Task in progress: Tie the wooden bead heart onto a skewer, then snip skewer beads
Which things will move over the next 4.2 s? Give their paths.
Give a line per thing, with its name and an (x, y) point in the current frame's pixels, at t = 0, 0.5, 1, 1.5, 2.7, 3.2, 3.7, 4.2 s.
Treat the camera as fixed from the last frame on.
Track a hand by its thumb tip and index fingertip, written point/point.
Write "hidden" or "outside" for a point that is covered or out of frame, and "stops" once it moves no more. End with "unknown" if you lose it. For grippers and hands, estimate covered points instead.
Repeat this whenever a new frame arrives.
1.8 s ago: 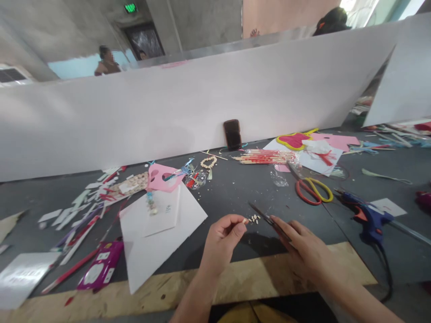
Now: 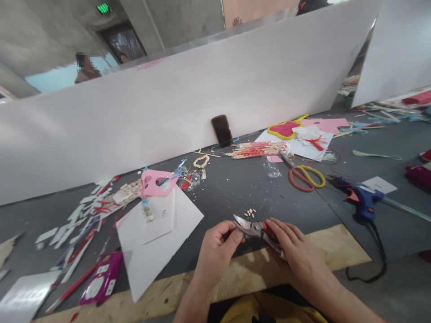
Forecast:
red-handled pruning shears: (263, 233) (265, 232) (265, 229) (265, 230) (263, 255) (295, 222) (281, 215) (277, 219)
short wooden skewer: (239, 229) (241, 228) (240, 224) (239, 217) (232, 219) (241, 212) (238, 211) (240, 214)
left hand: (243, 228)/(246, 237) (244, 226)/(248, 237) (243, 223)/(246, 233) (241, 218)/(243, 226) (245, 211)/(243, 216) (242, 214)/(245, 212) (239, 210)/(248, 214) (242, 214)/(250, 221)
right hand: (277, 245)/(265, 222) (287, 247)/(265, 219) (282, 244)/(265, 220) (273, 245)/(258, 224) (286, 279)/(256, 270) (300, 241)/(284, 226) (304, 230)/(280, 203) (304, 236)/(277, 209)

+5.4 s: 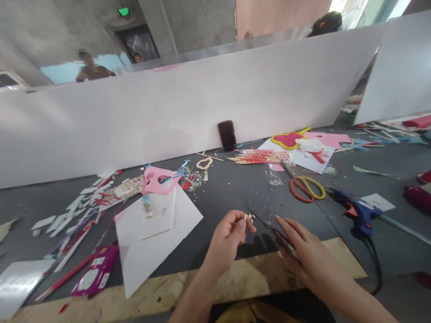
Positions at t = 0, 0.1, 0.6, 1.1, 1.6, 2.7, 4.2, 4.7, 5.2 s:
red-handled pruning shears: (275, 231) (276, 231) (277, 226) (272, 228) (265, 232) (253, 241) (262, 236) (263, 237) (268, 236)
short wooden skewer: (245, 219) (245, 220) (248, 223) (245, 219) (238, 221) (228, 230) (239, 233) (241, 233) (243, 231)
left hand: (245, 217)/(249, 222) (245, 218)/(249, 222) (251, 221)/(254, 225) (246, 218)/(249, 221) (239, 220)/(242, 223) (229, 229)/(232, 235) (244, 231)/(249, 238) (248, 234)/(251, 237) (249, 230)/(252, 235)
right hand: (284, 243)/(274, 218) (283, 241)/(273, 218) (280, 235)/(274, 224) (277, 237)/(266, 219) (275, 243)/(261, 220) (268, 252)/(253, 229) (285, 255)/(260, 227) (286, 258)/(262, 227) (289, 255)/(266, 225)

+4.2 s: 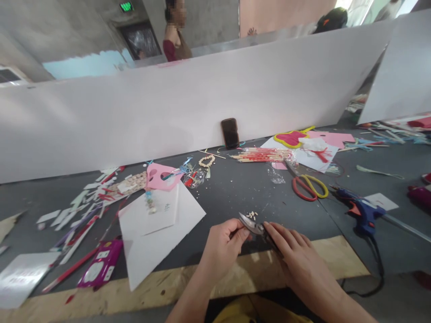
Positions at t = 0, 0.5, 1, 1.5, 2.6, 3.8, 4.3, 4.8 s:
red-handled pruning shears: (265, 232) (266, 234) (271, 233) (273, 236) (265, 262) (281, 238) (280, 233) (290, 223)
short wooden skewer: (242, 229) (245, 229) (247, 227) (250, 225) (238, 223) (181, 241) (186, 202) (205, 194)
left hand: (248, 227)/(253, 234) (252, 230)/(255, 234) (253, 226)/(256, 231) (252, 224)/(255, 230) (255, 229)/(248, 230) (192, 237)/(193, 240) (192, 202)/(194, 203) (210, 189)/(216, 187)
right hand: (288, 251)/(263, 224) (289, 255)/(265, 224) (292, 252)/(269, 222) (284, 253)/(266, 228) (286, 285)/(255, 265) (287, 244)/(273, 235) (285, 238)/(273, 228) (291, 236)/(280, 217)

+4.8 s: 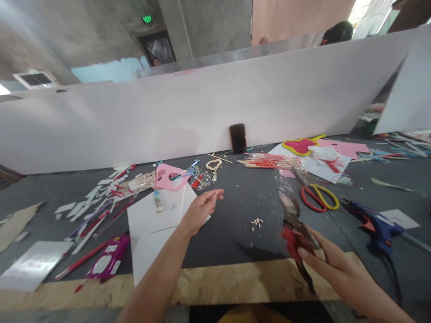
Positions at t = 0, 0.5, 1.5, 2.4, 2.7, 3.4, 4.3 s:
red-handled pruning shears: (297, 233) (279, 228) (278, 232) (284, 234) (278, 234) (275, 235) (277, 239)
short wooden skewer: (211, 197) (249, 223) (251, 228) (253, 224) (250, 225) (252, 232) (254, 234)
left hand: (217, 193)/(222, 191) (252, 221)/(256, 226) (255, 226)/(259, 234) (254, 224)/(258, 228) (252, 223)/(256, 228) (259, 231)/(263, 240) (260, 234)/(265, 238)
right hand: (298, 248)/(286, 227) (307, 246)/(278, 220) (312, 247)/(279, 224) (292, 246)/(281, 223) (302, 252)/(278, 227) (305, 255)/(276, 229) (288, 252)/(275, 227)

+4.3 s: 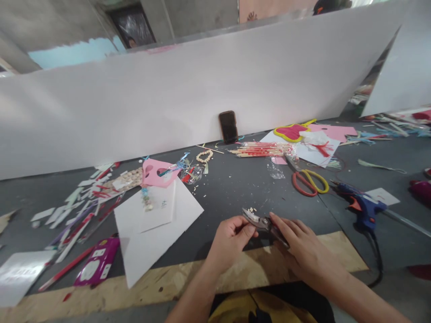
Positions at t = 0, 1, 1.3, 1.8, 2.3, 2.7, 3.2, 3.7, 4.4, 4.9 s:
red-handled pruning shears: (271, 227) (270, 224) (270, 226) (271, 225) (270, 226) (270, 226) (274, 234) (270, 239) (269, 242) (291, 235)
short wooden skewer: (248, 224) (247, 225) (248, 225) (250, 224) (249, 225) (250, 224) (251, 222) (251, 221) (248, 217) (238, 211)
left hand: (254, 224)/(259, 227) (255, 223)/(260, 231) (254, 224)/(259, 230) (255, 223)/(262, 225) (254, 224)/(261, 232) (254, 224)/(260, 233) (252, 223)/(257, 232) (251, 220)/(255, 230) (247, 218)/(250, 233) (236, 209)/(242, 216)
right hand: (282, 238)/(268, 215) (296, 244)/(267, 215) (296, 246)/(267, 217) (296, 245)/(269, 216) (292, 243)/(268, 216) (295, 248)/(268, 218) (286, 251)/(265, 223) (277, 256)/(263, 230) (274, 256)/(258, 233) (300, 243)/(279, 225)

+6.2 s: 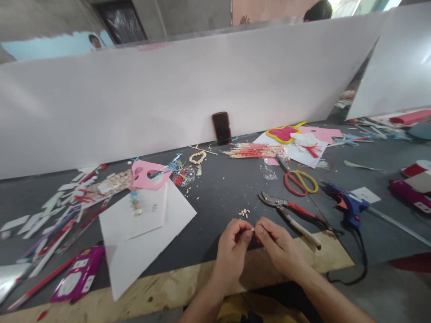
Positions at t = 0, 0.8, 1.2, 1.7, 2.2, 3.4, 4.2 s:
red-handled pruning shears: (288, 211) (288, 211) (288, 211) (288, 211) (288, 211) (284, 205) (288, 220)
short wooden skewer: (251, 230) (226, 224) (242, 221) (240, 227) (240, 228) (231, 219) (233, 220)
left hand: (252, 230)/(254, 235) (239, 223)/(238, 225) (255, 221)/(257, 226) (257, 229)/(257, 232) (255, 230)/(256, 238) (232, 219)/(237, 219) (234, 219)/(237, 219)
right hand: (255, 224)/(260, 241) (268, 191)/(266, 195) (258, 216)/(253, 220) (259, 221)/(257, 226) (261, 224)/(255, 225) (282, 203)/(279, 194) (287, 222)/(286, 227)

